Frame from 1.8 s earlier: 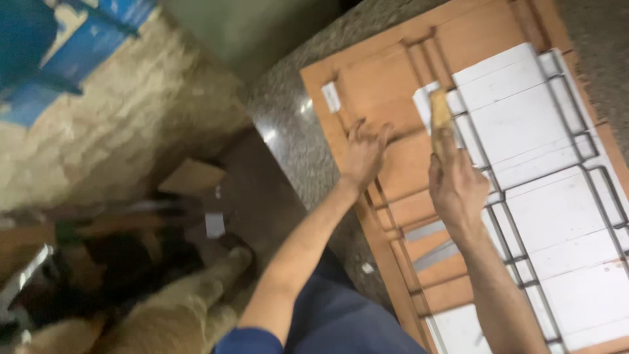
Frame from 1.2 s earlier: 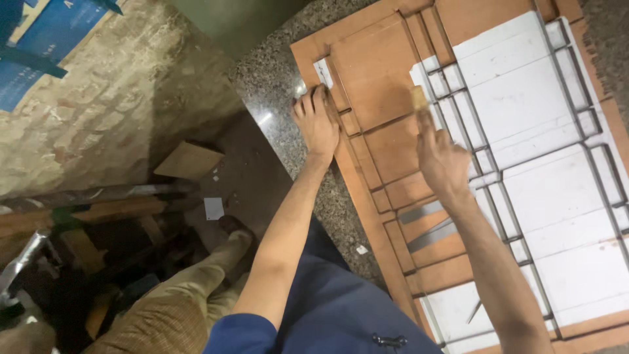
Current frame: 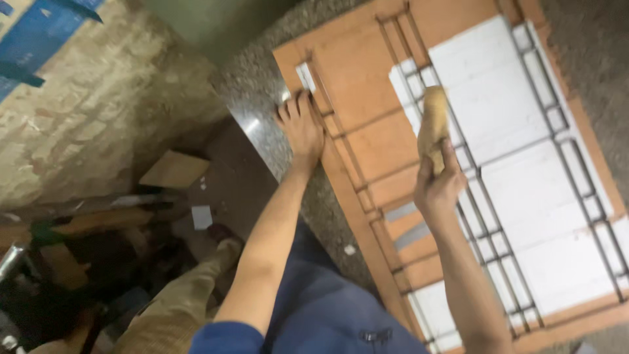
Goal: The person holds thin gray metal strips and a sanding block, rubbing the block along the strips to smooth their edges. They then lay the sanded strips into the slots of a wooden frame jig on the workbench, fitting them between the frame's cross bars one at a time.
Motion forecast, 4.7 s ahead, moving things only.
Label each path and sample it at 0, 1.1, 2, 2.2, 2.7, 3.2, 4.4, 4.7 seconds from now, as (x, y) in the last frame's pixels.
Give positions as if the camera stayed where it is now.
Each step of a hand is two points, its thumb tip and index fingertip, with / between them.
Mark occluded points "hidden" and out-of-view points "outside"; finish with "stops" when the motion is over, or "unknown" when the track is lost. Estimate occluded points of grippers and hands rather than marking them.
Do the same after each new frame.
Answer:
wooden sanding block: (433, 126) (478, 142) (484, 261) (463, 242) (434, 204) (410, 194) (428, 172) (434, 158)
thin gray metal strip: (401, 211) (401, 211) (428, 198) (395, 130) (384, 98) (367, 91) (375, 101) (376, 99)
left hand: (312, 100)/(305, 85) (370, 136)/(379, 112) (412, 197)/(416, 189) (380, 138)/(379, 132) (367, 113)/(367, 111) (356, 118)/(361, 93) (364, 116)/(373, 107) (361, 117)/(371, 105)
right hand: (428, 152)/(449, 138) (465, 176)/(482, 159) (486, 280)/(498, 270) (467, 261)/(477, 248) (439, 224)/(450, 210) (405, 211)/(429, 192) (425, 188)/(444, 171) (431, 175)/(450, 158)

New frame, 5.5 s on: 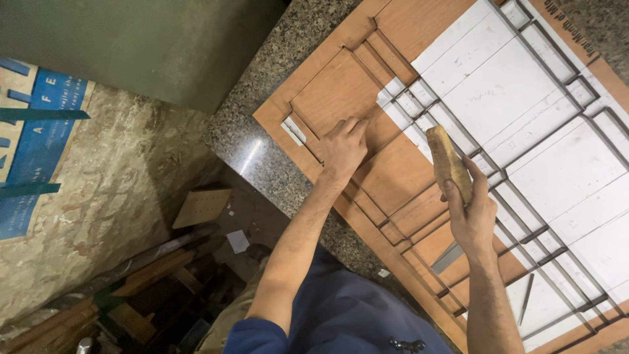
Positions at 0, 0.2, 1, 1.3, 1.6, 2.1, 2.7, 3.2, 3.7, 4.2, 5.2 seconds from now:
wooden sanding block: (448, 163) (446, 158) (410, 86) (406, 87) (408, 90) (399, 96) (398, 104) (390, 106) (347, 137) (379, 120) (396, 103)
thin gray metal strip: (371, 117) (371, 117) (371, 118) (371, 118) (372, 116) (374, 116) (371, 113) (356, 136) stops
left hand: (362, 127)/(367, 121) (362, 128)/(367, 119) (362, 136)/(365, 121) (364, 139)/(368, 121) (362, 128)/(368, 113) (363, 128)/(367, 104) (366, 125)/(367, 99) (280, 109)/(268, 94) (289, 120)/(274, 96) stops
right hand: (449, 182)/(466, 159) (445, 179)/(465, 154) (415, 120)/(422, 90) (413, 120)/(416, 92) (418, 128)/(420, 94) (415, 127)/(413, 101) (406, 135)/(407, 114) (392, 139)/(393, 115) (380, 158)/(364, 145) (390, 158)/(388, 133) (402, 138)/(403, 112)

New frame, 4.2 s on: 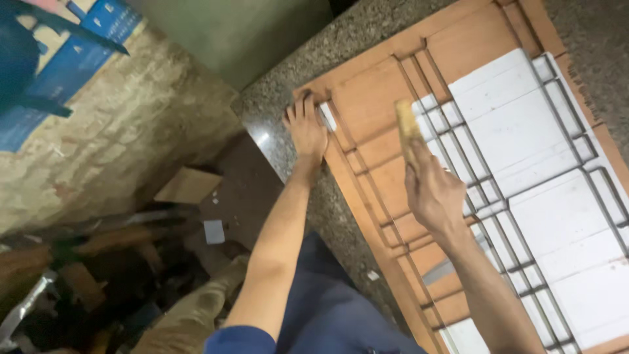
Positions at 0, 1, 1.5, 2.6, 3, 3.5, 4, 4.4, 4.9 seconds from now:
wooden sanding block: (409, 130) (421, 124) (460, 137) (514, 303) (514, 309) (497, 273) (449, 225) (437, 210) (426, 194)
thin gray metal strip: (439, 271) (439, 271) (439, 271) (474, 264) (474, 255) (430, 193) (372, 86) (374, 85) (341, 77)
left hand: (318, 109)/(310, 88) (318, 113)/(312, 92) (321, 108)/(310, 84) (449, 275)/(449, 260) (442, 259)/(450, 246) (408, 197)/(412, 184) (350, 103)/(356, 93) (350, 112)/(357, 92) (334, 100)/(331, 80)
right hand: (409, 168)/(416, 143) (418, 157)/(425, 133) (456, 160)/(471, 138) (516, 326)/(531, 313) (518, 337)/(529, 324) (503, 299)/(513, 282) (458, 246)/(467, 228) (443, 228)/(453, 210) (428, 211)/(448, 194)

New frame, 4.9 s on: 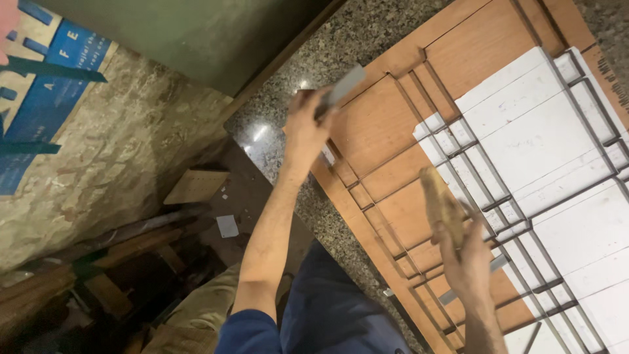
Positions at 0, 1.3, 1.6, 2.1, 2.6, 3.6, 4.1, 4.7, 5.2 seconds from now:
wooden sanding block: (441, 205) (453, 115) (453, 129) (488, 115) (409, 79) (421, 106) (378, 113) (363, 162) (316, 194)
thin gray metal strip: (340, 90) (358, 91) (373, 88) (378, 89) (381, 87) (359, 100) stops
left hand: (335, 109)/(329, 87) (333, 115)/(337, 103) (354, 116)/(366, 99) (358, 117)/(370, 100) (358, 116)/(366, 101) (295, 98)/(293, 85) (296, 108)/(293, 81) (298, 106)/(295, 74) (294, 106)/(302, 74)
right hand: (444, 224)/(466, 204) (456, 149)/(480, 124) (463, 158)/(471, 135) (473, 150)/(514, 122) (413, 115)/(423, 87) (423, 144)/(444, 125) (384, 143)/(380, 123) (378, 174)/(376, 151) (338, 192)/(327, 178)

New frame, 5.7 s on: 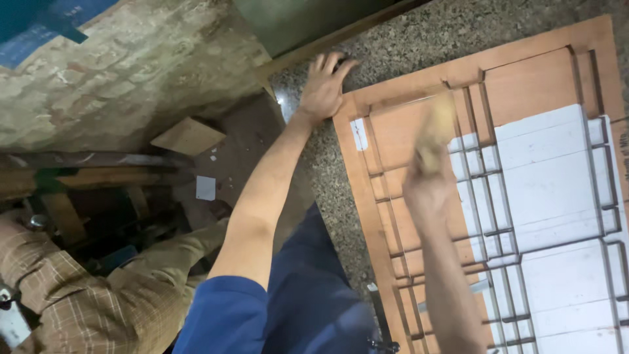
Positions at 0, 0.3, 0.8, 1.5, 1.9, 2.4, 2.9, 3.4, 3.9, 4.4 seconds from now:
wooden sanding block: (435, 131) (431, 130) (392, 116) (397, 96) (415, 114) (400, 134) (463, 116) outside outside outside
wooden frame jig board: (496, 221) (496, 221) (496, 221) (496, 221) (496, 221) (496, 221) (496, 221) (496, 221) (473, 246) (479, 239)
left hand: (340, 94)/(356, 60) (338, 88)/(357, 59) (341, 91)/(356, 61) (341, 87)/(351, 61) (338, 84)/(349, 57) (338, 86)/(345, 62) (339, 78)/(348, 56) (341, 82)/(351, 61) (382, 302)/(411, 281) (367, 293)/(408, 276)
right hand: (415, 154)/(433, 136) (419, 149)/(439, 132) (397, 150)/(404, 125) (402, 141)/(412, 110) (418, 154)/(426, 131) (395, 164)/(400, 135) (433, 136)/(448, 107) (501, 328)/(520, 318) outside outside

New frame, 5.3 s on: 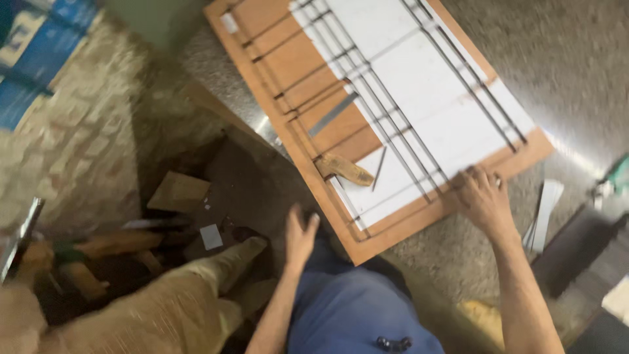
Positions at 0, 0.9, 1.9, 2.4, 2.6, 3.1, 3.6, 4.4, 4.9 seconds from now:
wooden sanding block: (344, 169) (344, 169) (344, 169) (344, 169) (344, 169) (344, 169) (344, 169) (344, 169) outside
wooden frame jig board: (374, 88) (363, 108) (350, 73) (380, 70) (385, 68) (397, 79) (438, 68) (434, 80) (434, 80)
thin gray metal strip: (333, 114) (333, 114) (333, 114) (333, 114) (333, 114) (333, 114) (333, 114) (511, 52) hidden
left hand: (317, 216)/(300, 203) (336, 243)/(329, 238) (271, 146)/(271, 109) (361, 172)/(352, 143) (278, 144)/(276, 135) (283, 173)/(273, 164) (334, 202)/(323, 176) (470, 84)/(481, 69) (500, 82)/(501, 82)
right hand: (456, 195)/(466, 170) (456, 213)/(454, 188) (418, 222)/(413, 205) (472, 151)/(474, 160) (447, 158)/(464, 147) (493, 135)/(513, 121) (483, 178)/(492, 168) (500, 128)/(506, 124) (554, 17)/(577, 10)

